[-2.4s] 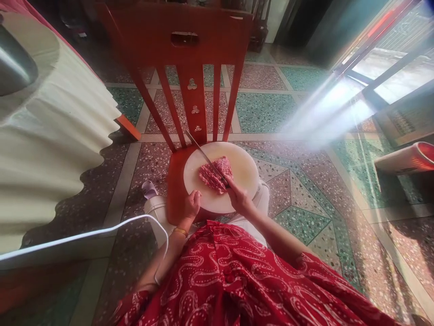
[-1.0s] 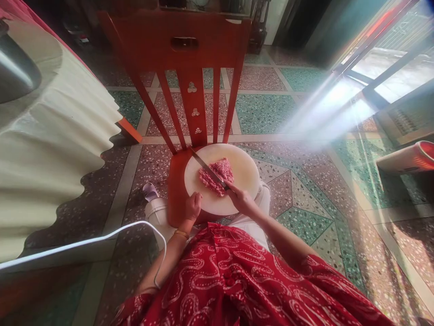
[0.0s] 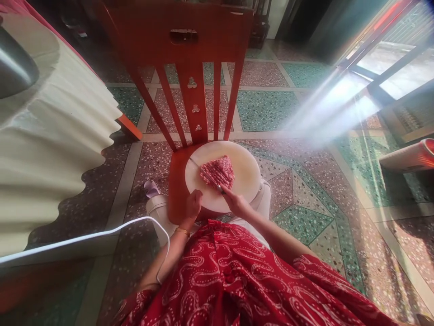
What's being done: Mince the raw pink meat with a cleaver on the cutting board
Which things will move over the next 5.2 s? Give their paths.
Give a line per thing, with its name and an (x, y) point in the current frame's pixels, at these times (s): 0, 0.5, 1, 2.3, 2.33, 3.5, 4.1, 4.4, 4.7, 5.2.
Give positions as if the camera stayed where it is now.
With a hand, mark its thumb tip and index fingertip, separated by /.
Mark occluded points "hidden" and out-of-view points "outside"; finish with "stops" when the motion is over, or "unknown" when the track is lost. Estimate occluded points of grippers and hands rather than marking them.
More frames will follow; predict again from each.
steel cleaver with black handle: (208, 177) (212, 185) hidden (234, 142) (236, 137) (251, 164) (227, 177) (238, 174) (228, 178) (228, 178)
left hand: (199, 192)/(201, 198) (199, 192)/(201, 199) (199, 189)/(202, 195) (201, 186)/(203, 190) (201, 186)/(203, 190) (202, 187)/(203, 192) (202, 187)/(204, 192) (184, 164)/(185, 159) (187, 152)/(188, 147) (183, 148)/(186, 146)

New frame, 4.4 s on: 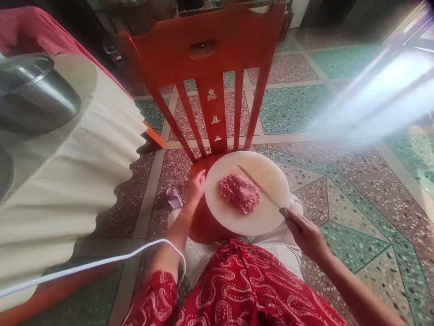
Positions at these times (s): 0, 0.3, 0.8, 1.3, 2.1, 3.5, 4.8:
steel cleaver with black handle: (264, 192) (251, 194) (251, 193) (250, 193) (254, 188) (253, 183) (248, 189)
left hand: (204, 178)/(205, 172) (207, 162)/(208, 157) (203, 159)/(206, 157) (209, 158)/(210, 154) (212, 185)/(213, 180) (201, 167)/(202, 166) (219, 203)/(221, 200)
right hand: (286, 224)/(280, 210) (270, 217)/(266, 210) (270, 215)/(267, 209) (269, 216)/(265, 209) (272, 221)/(269, 205) (270, 215)/(269, 201) (266, 208)/(261, 193)

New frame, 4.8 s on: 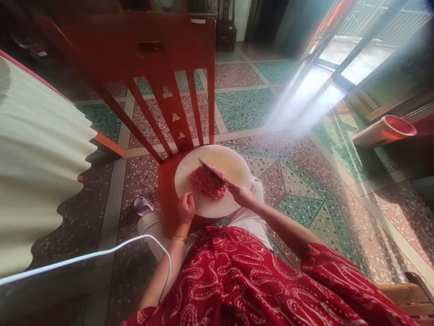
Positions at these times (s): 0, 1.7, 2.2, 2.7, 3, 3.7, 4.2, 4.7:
steel cleaver with black handle: (214, 175) (189, 177) (189, 177) (187, 139) (195, 171) (198, 175) (220, 182) (192, 172)
raw pink minced meat: (208, 182) (190, 175) (186, 178) stops
round white cutting board: (213, 181) (195, 175) (190, 178) stops
left hand: (190, 195)/(192, 192) (207, 197)/(205, 186) (190, 198)/(189, 190) (178, 199)/(172, 192) (181, 196)/(178, 188) stops
right hand: (230, 187)/(225, 176) (223, 168)/(223, 164) (213, 198)/(207, 187) (215, 181)/(213, 175) (212, 188)/(211, 186) (214, 190)/(214, 190) (233, 202)/(233, 211) (208, 187)/(205, 182)

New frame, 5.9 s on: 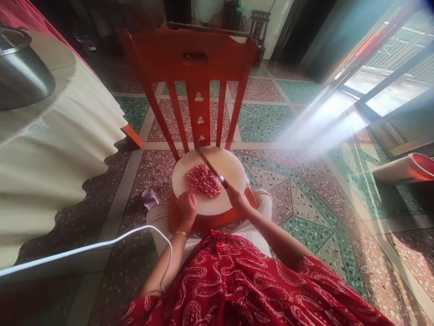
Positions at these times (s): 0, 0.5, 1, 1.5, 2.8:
steel cleaver with black handle: (212, 168) (210, 177) (209, 178) (226, 204) (202, 157)
left hand: (192, 196)/(192, 190) (192, 196)/(192, 190) (195, 202)/(195, 197) (183, 207)/(184, 203) (196, 196)/(197, 195)
right hand: (227, 189)/(224, 179) (225, 191)/(221, 182) (222, 194)/(221, 193) (251, 199)/(250, 200) (218, 184)/(214, 172)

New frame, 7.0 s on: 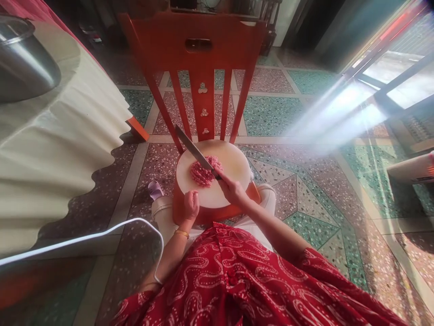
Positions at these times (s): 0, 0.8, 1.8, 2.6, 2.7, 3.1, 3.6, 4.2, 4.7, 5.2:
steel cleaver with black handle: (199, 155) (208, 140) (215, 164) (223, 154) (224, 141) (225, 138) (220, 164) (207, 145) (207, 158) (208, 172)
right hand: (220, 184)/(215, 173) (225, 177)/(221, 164) (228, 179)/(224, 169) (236, 173)/(232, 166) (238, 171)/(234, 163) (238, 169)/(234, 160) (231, 175)/(227, 168) (226, 176)/(223, 165) (224, 180)/(220, 171) (221, 185)/(217, 177)

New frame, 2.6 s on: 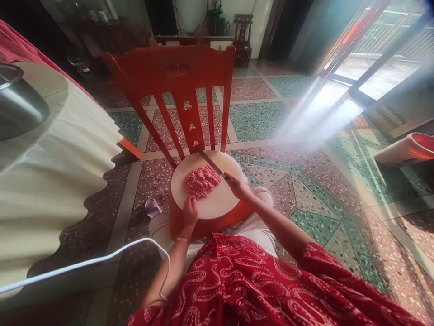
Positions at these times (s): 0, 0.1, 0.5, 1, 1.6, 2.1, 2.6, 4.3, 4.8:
steel cleaver with black handle: (213, 165) (212, 152) (212, 149) (211, 174) (196, 158) (198, 170) (200, 184) (186, 168) (201, 207)
left hand: (193, 200)/(195, 199) (193, 200)/(195, 199) (193, 200)/(195, 198) (193, 201)/(195, 199) (193, 201)/(195, 199) (193, 201)/(195, 199) (193, 201)/(195, 199) (190, 206)/(193, 204) (170, 216)/(174, 215)
right hand: (227, 181)/(223, 175) (229, 179)/(225, 172) (228, 178)/(224, 169) (223, 184)/(218, 177) (218, 186)/(214, 175) (216, 190)/(211, 181) (214, 195)/(210, 188) (211, 195)/(207, 186) (225, 219)/(220, 209)

